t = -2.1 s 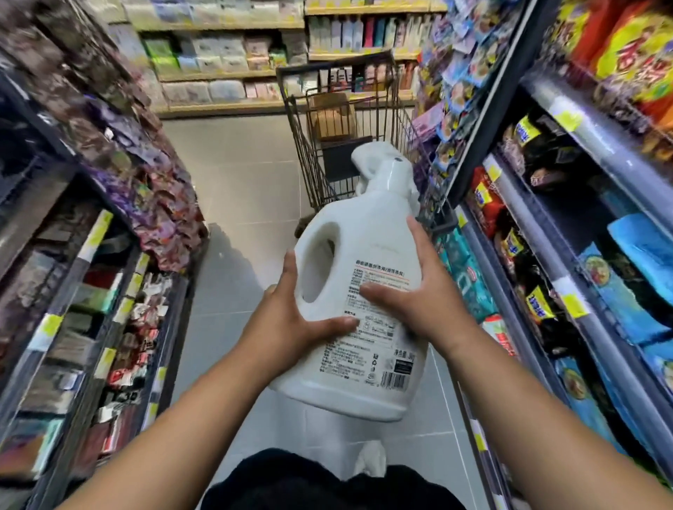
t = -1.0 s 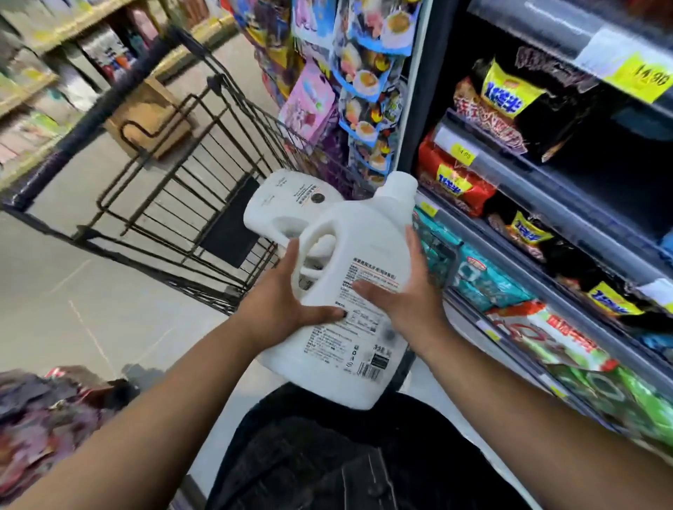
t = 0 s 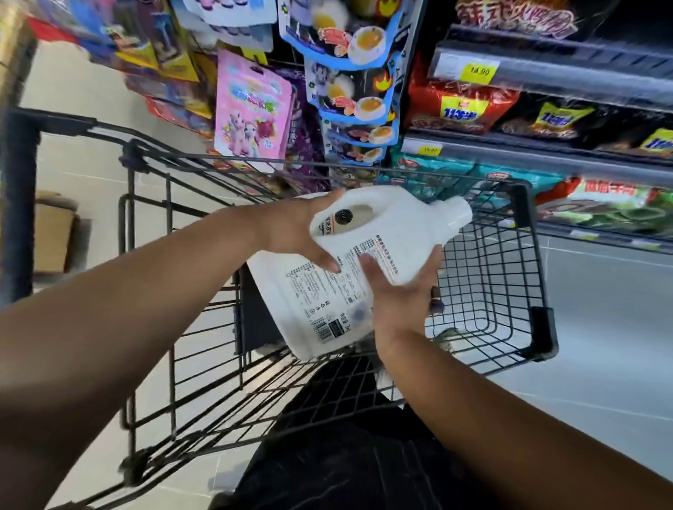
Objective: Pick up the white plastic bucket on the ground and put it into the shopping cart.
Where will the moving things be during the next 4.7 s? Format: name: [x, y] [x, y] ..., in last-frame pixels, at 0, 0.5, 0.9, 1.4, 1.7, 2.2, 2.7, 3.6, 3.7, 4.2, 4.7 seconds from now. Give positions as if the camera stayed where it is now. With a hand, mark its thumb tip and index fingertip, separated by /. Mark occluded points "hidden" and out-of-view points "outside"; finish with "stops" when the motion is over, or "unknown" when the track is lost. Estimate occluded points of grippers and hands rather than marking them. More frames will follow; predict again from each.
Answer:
white laundry detergent jug: [345, 265] [317, 254] [317, 252] [298, 257] [301, 239] [297, 228] [312, 240] outside hidden hidden hidden
left hand: [335, 272]/[340, 188] [312, 268]/[325, 189] [313, 260]/[278, 206] [311, 286]/[249, 239] [299, 259]/[250, 209] [291, 255]/[257, 214] [348, 275]/[319, 224] outside outside outside outside
right hand: [365, 256]/[432, 244] [338, 251]/[413, 239] [338, 255]/[410, 247] [321, 271]/[394, 224] [314, 276]/[382, 217] [319, 282]/[373, 214] [384, 271]/[426, 218] outside outside outside outside

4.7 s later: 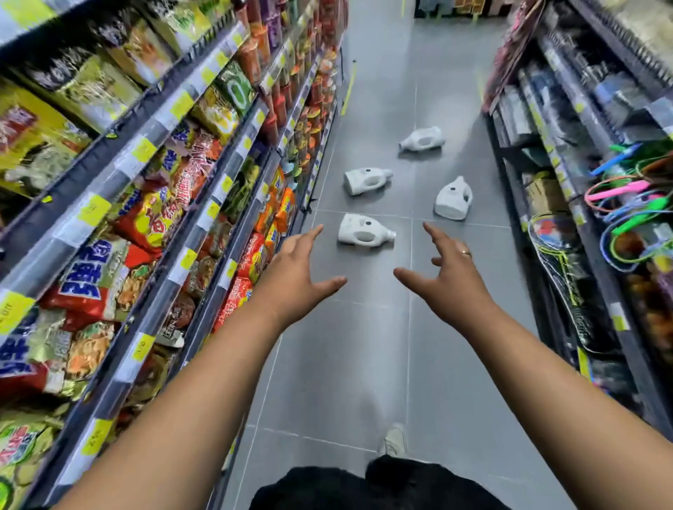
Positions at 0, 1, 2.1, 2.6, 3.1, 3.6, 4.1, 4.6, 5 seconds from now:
white laundry detergent jug: [364, 230] [364, 230] [362, 224] [365, 218] [377, 177] [416, 107] [510, 164] outside hidden
left hand: [346, 273]/[320, 219] [353, 168]/[341, 156] [358, 232]/[349, 213] [359, 225]/[353, 208] [369, 182]/[366, 162] [401, 115]/[410, 84] [483, 168]/[535, 121] outside unknown
right hand: [398, 267]/[426, 220] [379, 169]/[395, 161] [371, 233]/[377, 216] [373, 229]/[381, 213] [385, 188]/[402, 173] [413, 127]/[454, 107] [478, 193]/[574, 186] outside unknown

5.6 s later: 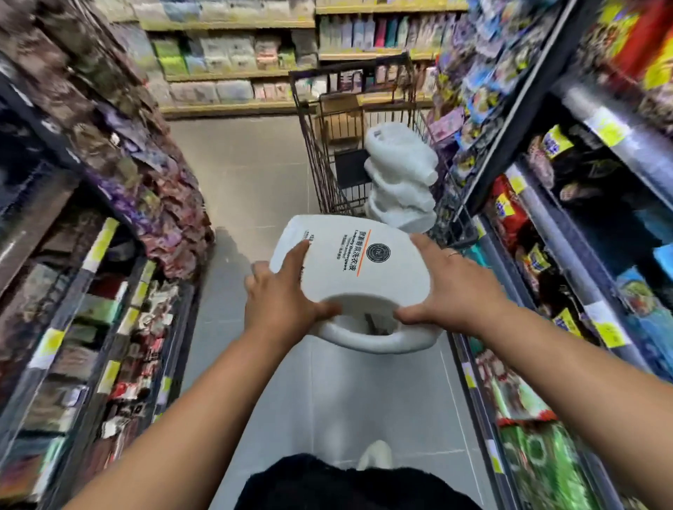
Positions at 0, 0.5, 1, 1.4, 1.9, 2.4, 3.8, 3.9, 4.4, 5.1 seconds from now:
white laundry detergent jug: [357, 279] [383, 166] [383, 143] [377, 144] [360, 154] [357, 167] [366, 172] [366, 172] hidden hidden
left hand: [342, 302]/[302, 237] [365, 198]/[355, 157] [364, 176]/[367, 150] [359, 176]/[369, 158] [349, 178]/[358, 165] [347, 183]/[356, 171] [431, 324]/[494, 311] [452, 382]/[529, 376] unknown
right hand: [393, 315]/[406, 234] [392, 202]/[420, 174] [380, 187]/[414, 178] [370, 188]/[404, 188] [359, 191]/[385, 197] [355, 198]/[376, 205] [440, 359]/[507, 411] [460, 426]/outside unknown

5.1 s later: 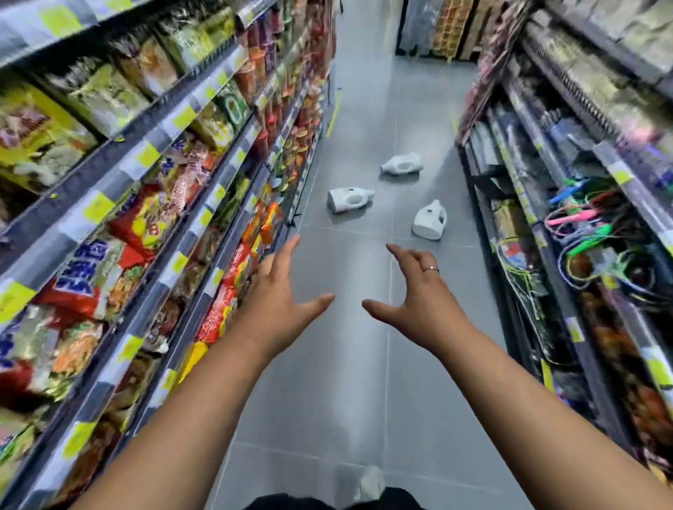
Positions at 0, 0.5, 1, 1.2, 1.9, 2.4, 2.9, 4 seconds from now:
white laundry detergent jug: [349, 199] [349, 199] [349, 199] [349, 199] [349, 199] [349, 199] [346, 199] [339, 142]
left hand: [334, 283]/[297, 223] [333, 145]/[317, 117] [351, 109]/[338, 92] [361, 101]/[347, 89] [358, 141]/[346, 138] [352, 192]/[336, 188] [349, 202]/[333, 193] [345, 145]/[322, 138]
right hand: [366, 294]/[389, 235] [360, 155]/[379, 129] [378, 111]/[390, 95] [384, 100]/[393, 83] [369, 136]/[377, 126] [364, 185]/[367, 177] [360, 198]/[354, 187] [356, 138]/[341, 127]

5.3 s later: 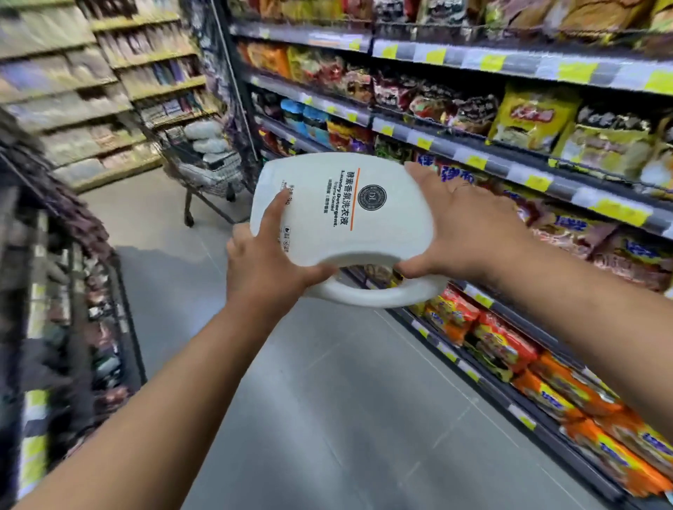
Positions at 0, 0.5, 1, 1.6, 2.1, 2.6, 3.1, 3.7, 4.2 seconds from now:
white laundry detergent jug: [347, 223] [194, 137] [131, 116] [136, 99] [136, 101] [151, 106] [165, 113] [169, 131] [175, 139]
left hand: [336, 260]/[286, 186] [197, 162]/[137, 120] [140, 138]/[94, 113] [140, 116]/[112, 99] [137, 113]/[119, 102] [150, 118]/[143, 106] [162, 125]/[163, 115] [166, 138]/[172, 134] [172, 144]/[180, 140]
right hand: [395, 269]/[410, 160] [234, 155]/[218, 85] [167, 129]/[150, 85] [157, 108]/[152, 82] [151, 107]/[151, 88] [160, 114]/[172, 102] [168, 122]/[186, 117] [171, 137]/[192, 138] [178, 146]/[194, 147]

